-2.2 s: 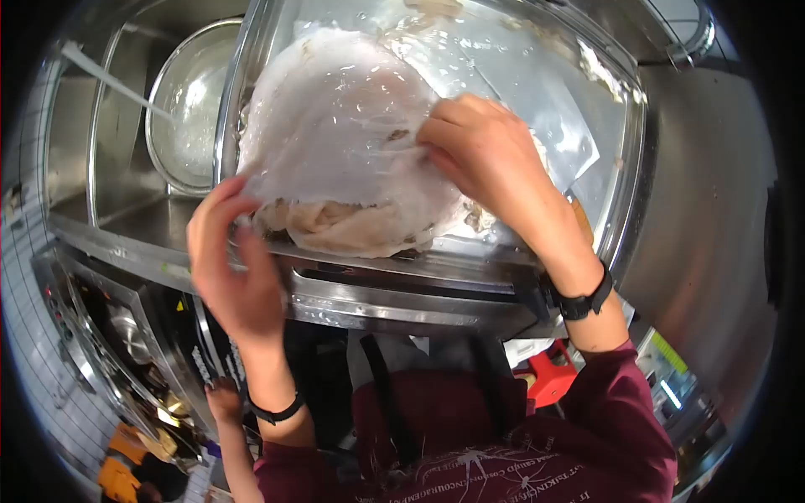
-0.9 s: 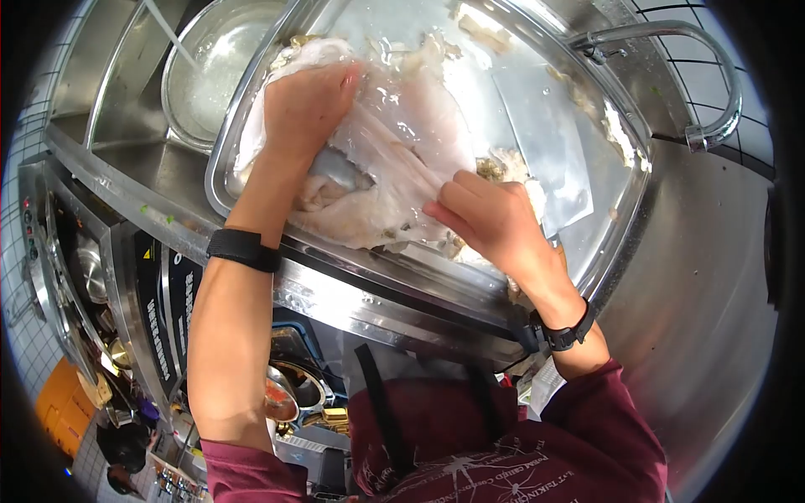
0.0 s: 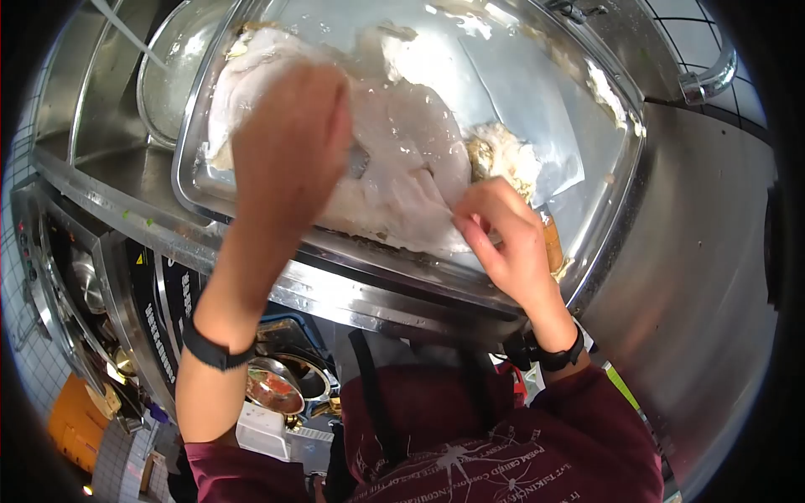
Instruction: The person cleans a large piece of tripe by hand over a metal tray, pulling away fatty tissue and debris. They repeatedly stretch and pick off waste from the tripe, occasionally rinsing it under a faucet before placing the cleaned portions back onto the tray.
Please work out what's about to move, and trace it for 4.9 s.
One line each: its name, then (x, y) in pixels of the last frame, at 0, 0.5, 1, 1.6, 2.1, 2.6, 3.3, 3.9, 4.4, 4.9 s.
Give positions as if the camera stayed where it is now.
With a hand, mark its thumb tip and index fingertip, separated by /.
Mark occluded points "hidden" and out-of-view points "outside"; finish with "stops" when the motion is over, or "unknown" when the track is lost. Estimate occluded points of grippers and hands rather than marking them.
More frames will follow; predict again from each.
large pale piece of tripe: (377, 148) (385, 147) (368, 135) (358, 134) (357, 134) (363, 130) (390, 127) (382, 135) (374, 136) (357, 132)
left hand: (345, 87)/(328, 91) (391, 123)/(397, 137) (330, 95)/(356, 91) (323, 83)/(340, 72) (330, 80)/(329, 104) (329, 82)/(342, 110) (362, 77)/(367, 77) (342, 64)/(355, 68) (342, 66)/(365, 75) (313, 96)/(315, 63)
right hand: (463, 220)/(466, 215) (449, 152)/(450, 145) (399, 203)/(413, 191) (424, 170)/(418, 172) (397, 230)/(398, 234) (425, 253)/(426, 252) (399, 265)/(402, 259) (465, 320)/(469, 316) (504, 210)/(507, 194) (462, 167)/(461, 165)

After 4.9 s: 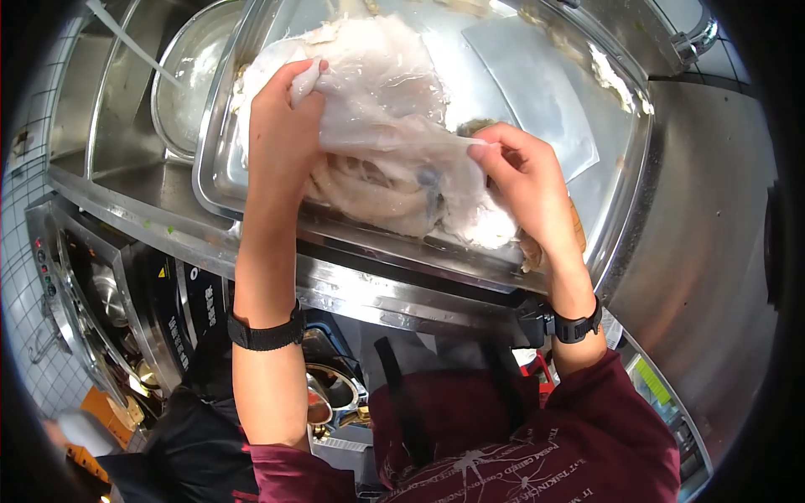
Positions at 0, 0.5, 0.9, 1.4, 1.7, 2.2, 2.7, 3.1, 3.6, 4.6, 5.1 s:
large pale piece of tripe: (371, 126) (365, 120) (378, 123) (379, 113) (370, 111) (373, 121) (358, 117) (358, 117) (365, 117) (395, 121) (387, 115)
left hand: (326, 94)/(325, 64) (335, 50)/(344, 51) (322, 104)/(314, 98) (420, 170)/(416, 160) (389, 171)/(394, 160) (350, 165)/(354, 161) (382, 239)/(377, 203) (404, 248)/(398, 214) (370, 230)/(366, 193) (410, 208)/(391, 197) (359, 205)/(345, 203)
right hand: (476, 152)/(475, 151) (416, 174)/(412, 154) (449, 132)/(454, 144) (443, 98)/(448, 118) (443, 185)/(459, 168) (485, 149)/(485, 149) (476, 186)/(477, 161) (548, 188)/(537, 174) (449, 204)/(436, 182) (452, 156)/(435, 166) (448, 206)/(446, 190)

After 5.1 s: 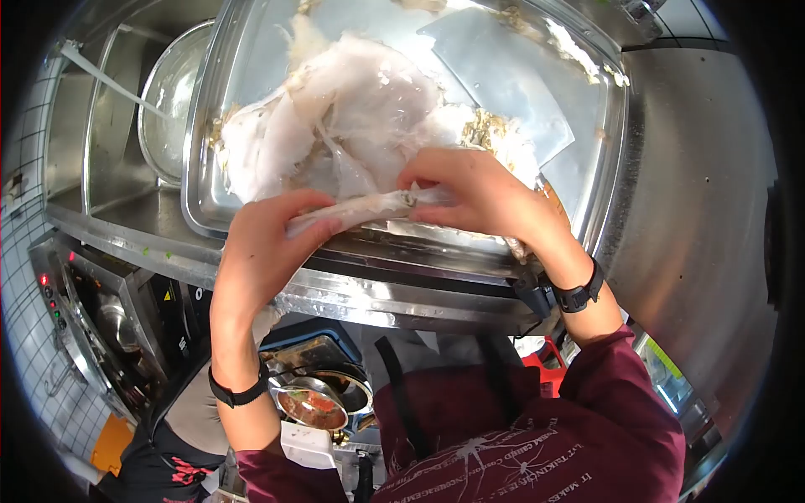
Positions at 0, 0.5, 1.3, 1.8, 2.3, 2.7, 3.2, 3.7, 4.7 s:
left hand: (329, 214)/(318, 213) (389, 221)/(392, 182) (371, 181)/(377, 193) (353, 187)/(390, 200) (334, 189)/(373, 180) (261, 185)/(283, 187) (376, 217)/(358, 175) (365, 209)/(346, 216) (372, 203)/(376, 164)
right hand: (415, 204)/(413, 189) (410, 174)/(409, 189) (405, 187)/(416, 181) (388, 189)/(391, 204) (388, 164)/(382, 191) (488, 108)/(464, 135) (469, 133)/(470, 149) (425, 214)/(420, 196) (444, 183)/(444, 175)

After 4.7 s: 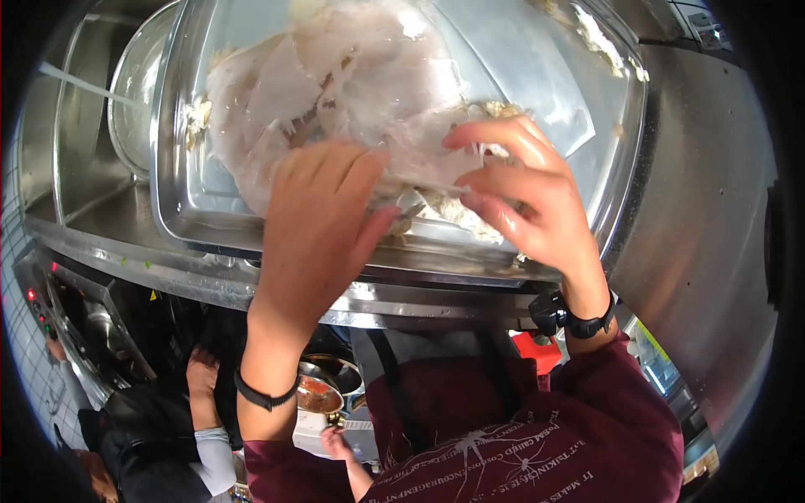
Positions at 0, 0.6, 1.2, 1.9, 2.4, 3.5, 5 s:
large pale piece of tripe: (350, 113) (362, 117) (346, 105) (344, 119) (328, 102) (385, 133) (340, 141)
left hand: (382, 210)/(388, 164) (370, 232)/(352, 229) (392, 219)/(370, 224) (392, 217)/(362, 227) (344, 221)/(324, 233) (392, 232)/(394, 217) (264, 81)/(252, 77)
right hand: (473, 192)/(473, 182) (479, 240)/(484, 217) (429, 94)/(447, 132) (522, 76)/(528, 108) (608, 68)/(601, 91) (568, 220)/(565, 209) (542, 241)/(544, 220)

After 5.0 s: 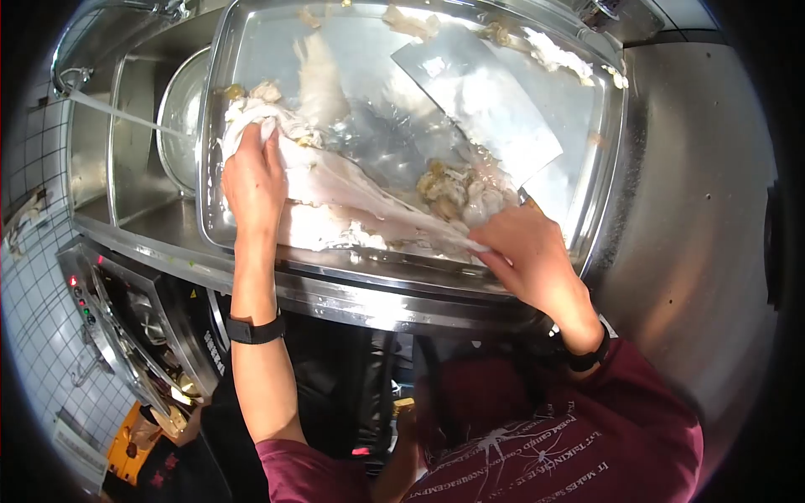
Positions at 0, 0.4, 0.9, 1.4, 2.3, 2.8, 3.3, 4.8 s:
large pale piece of tripe: (314, 182) (310, 186) (266, 180) (287, 183) (297, 183) (308, 187) (310, 197) (281, 186)
left hand: (271, 138)/(264, 134) (247, 131)/(264, 125) (353, 166)/(356, 145) (364, 166)/(350, 177) (395, 158)/(372, 180) (398, 162)/(380, 182) (396, 161)/(374, 182) (363, 197)/(376, 187)
right hand: (482, 253)/(478, 235) (414, 232)/(408, 207) (380, 209)/(385, 192) (419, 201)/(419, 186) (436, 224)/(439, 216) (473, 274)/(473, 269) (551, 329)/(561, 326) (407, 208)/(395, 200)

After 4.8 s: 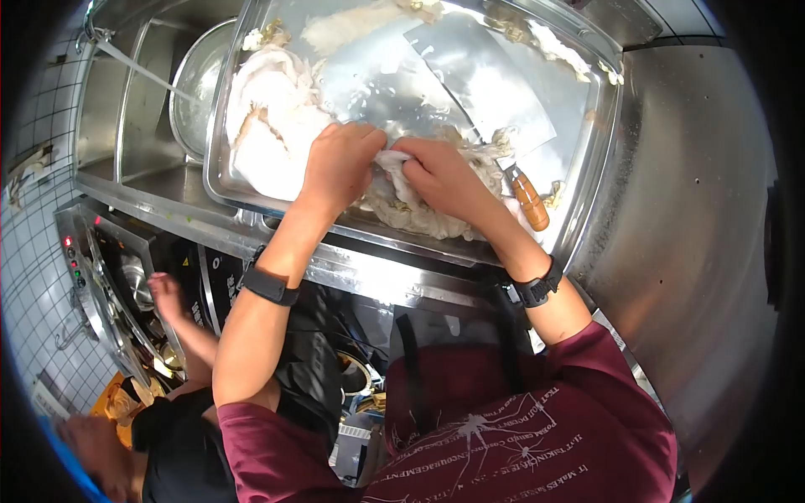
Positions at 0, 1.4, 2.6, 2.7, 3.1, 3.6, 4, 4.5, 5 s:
large pale piece of tripe: (289, 136) (288, 122) (269, 125) (262, 124) stops
left hand: (364, 156)/(377, 146) (357, 136)/(368, 122) (327, 120)/(343, 137) (324, 118)/(342, 137) (317, 117)/(331, 134) (327, 123)/(341, 151) (320, 120)/(333, 145) (323, 113)/(330, 124) (316, 91)/(323, 106)
right hand: (405, 164)/(394, 158) (434, 130)/(434, 134) (390, 116)/(380, 115) (369, 148)/(366, 128) (382, 137)/(391, 146) (374, 106)/(379, 111) (372, 110)/(371, 118) (347, 144)/(354, 129) (369, 158)/(369, 161)

